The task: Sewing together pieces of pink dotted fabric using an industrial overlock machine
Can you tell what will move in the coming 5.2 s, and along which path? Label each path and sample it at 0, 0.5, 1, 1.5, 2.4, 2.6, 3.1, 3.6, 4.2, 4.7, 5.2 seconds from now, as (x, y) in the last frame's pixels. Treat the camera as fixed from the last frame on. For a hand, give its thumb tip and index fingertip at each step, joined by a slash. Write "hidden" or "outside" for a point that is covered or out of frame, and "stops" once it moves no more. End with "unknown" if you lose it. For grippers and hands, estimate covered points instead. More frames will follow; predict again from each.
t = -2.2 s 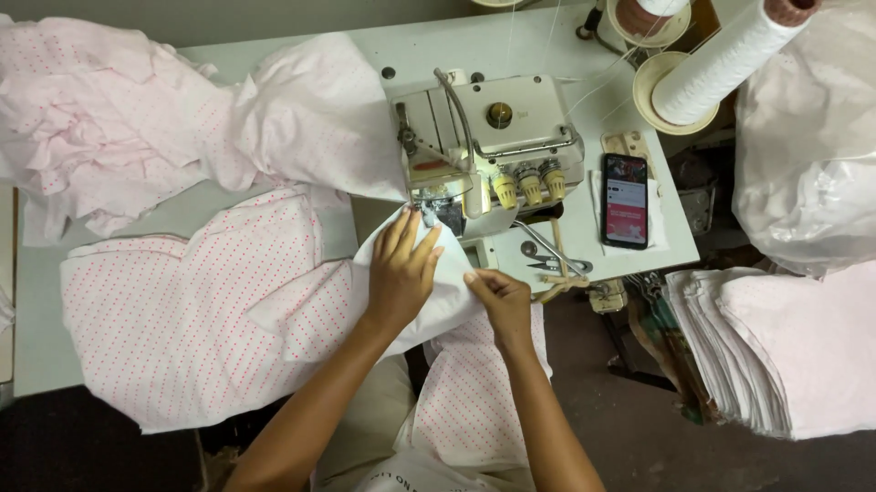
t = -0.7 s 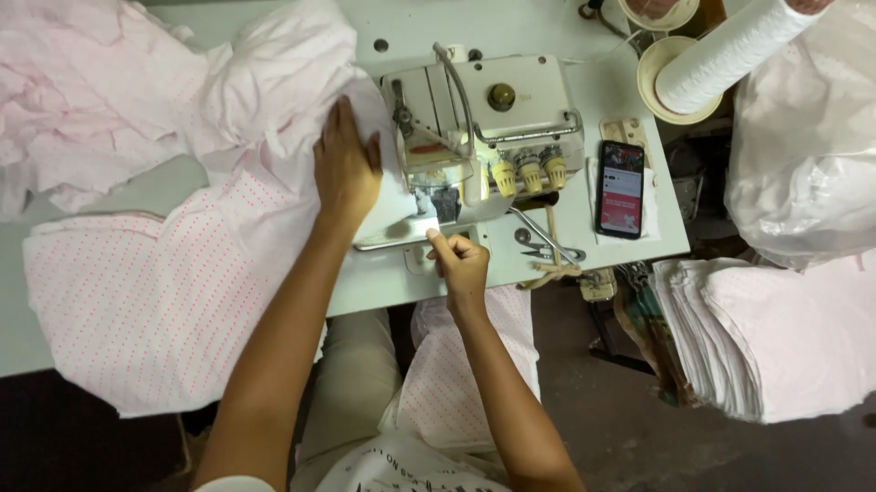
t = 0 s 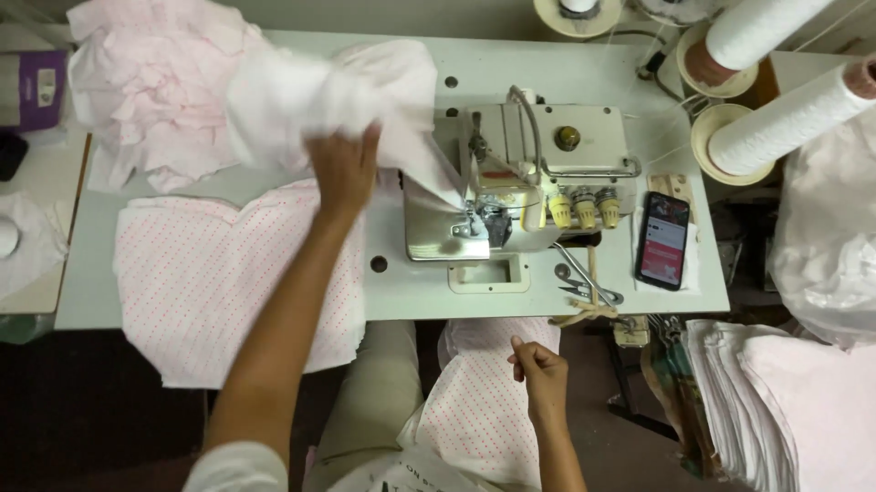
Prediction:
pink dotted fabric pair: (335, 109) (365, 111) stops
pink dotted fabric panel: (233, 280) (235, 292) (261, 322) (400, 326) (424, 312) (424, 312) (424, 312) (424, 312) (327, 317) (373, 364) (325, 358)
pink dotted fabric piece: (482, 403) (482, 403) (482, 403) (482, 403) (485, 403) (489, 401) (570, 371) (437, 432) (410, 316) (391, 359) (338, 367)
left hand: (371, 132)/(362, 156) (328, 224)/(330, 219) (271, 191)/(276, 197) (460, 224)/(457, 203) (424, 424)/(426, 428) (449, 401)/(443, 407) (538, 334)/(542, 328) (430, 338)/(420, 337) (470, 245)/(457, 237) (358, 302)/(357, 301) (251, 274)/(246, 288)
right hand: (515, 341)/(522, 373) (444, 349)/(451, 371) (332, 345)/(330, 332) (468, 346)/(469, 342) (512, 407)/(511, 396) (488, 433)/(491, 410) (598, 408)/(596, 394) outside (470, 313)/(472, 305) (481, 405)/(485, 395) (482, 447)/(501, 428)

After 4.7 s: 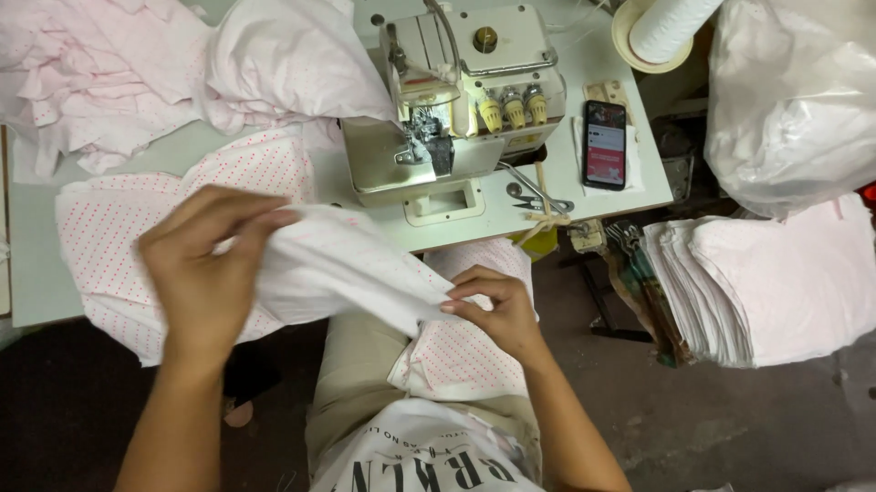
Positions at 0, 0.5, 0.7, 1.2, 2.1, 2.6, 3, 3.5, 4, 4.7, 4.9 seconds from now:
pink dotted fabric panel: (322, 267) (267, 252) (329, 251) (323, 241) (337, 194) (329, 156) (313, 131) (291, 87) (284, 61) stops
pink dotted fabric piece: (342, 267) (274, 264) (375, 234) (369, 213) (357, 187) (336, 154) (319, 129) (297, 85) (291, 59) stops
left hand: (294, 206)/(291, 202) (179, 188)/(176, 201) (358, 129)/(361, 123) (418, 179)/(414, 156) (289, 201)/(275, 168) (395, 137)/(379, 100) (360, 94)/(336, 59) (271, 84)/(251, 68) (273, 106)/(277, 102) (245, 216)/(248, 213) (191, 231)/(179, 232)
right hand: (443, 306)/(444, 297) (437, 323)/(451, 303) (448, 276)/(461, 262) (429, 210)/(428, 212) (423, 210)/(425, 212) (424, 197)/(420, 207) (425, 180)/(419, 200) (441, 192)/(442, 214) (440, 193)/(441, 216) (417, 215)/(418, 231) (279, 268)/(282, 225)

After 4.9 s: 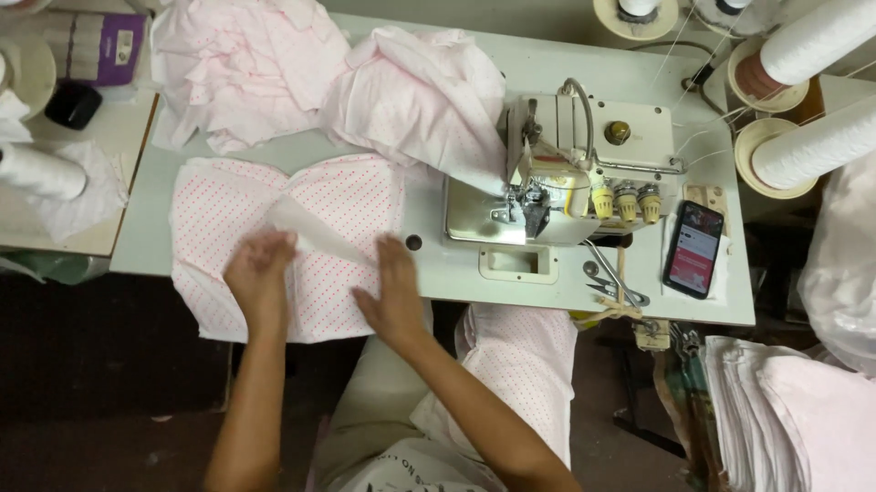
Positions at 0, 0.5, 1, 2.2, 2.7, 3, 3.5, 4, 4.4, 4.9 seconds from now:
pink dotted fabric panel: (294, 253) (400, 292) (438, 276) (438, 276) (438, 276) (371, 276) (433, 298) (450, 353) (425, 332) (446, 257)
pink dotted fabric piece: (509, 390) (509, 390) (502, 384) (608, 353) (483, 371) (457, 315) (461, 302) (457, 382) (441, 355) (468, 256)
left hand: (300, 238)/(289, 236) (479, 218)/(483, 196) (492, 293)/(494, 277) (567, 337)/(564, 330) (501, 271)/(496, 270) (516, 219)/(503, 211) (469, 256)/(471, 257) (361, 286)/(366, 286) (339, 244)/(353, 251) (498, 208)/(496, 204)
right hand: (362, 290)/(377, 251) (462, 322)/(463, 333) (523, 352)/(528, 340) (648, 412)/(644, 398) (510, 434)/(511, 432) (506, 313)/(510, 312) (501, 342)/(500, 336) (563, 404)/(568, 403) (542, 438)/(578, 432) (507, 286)/(524, 269)

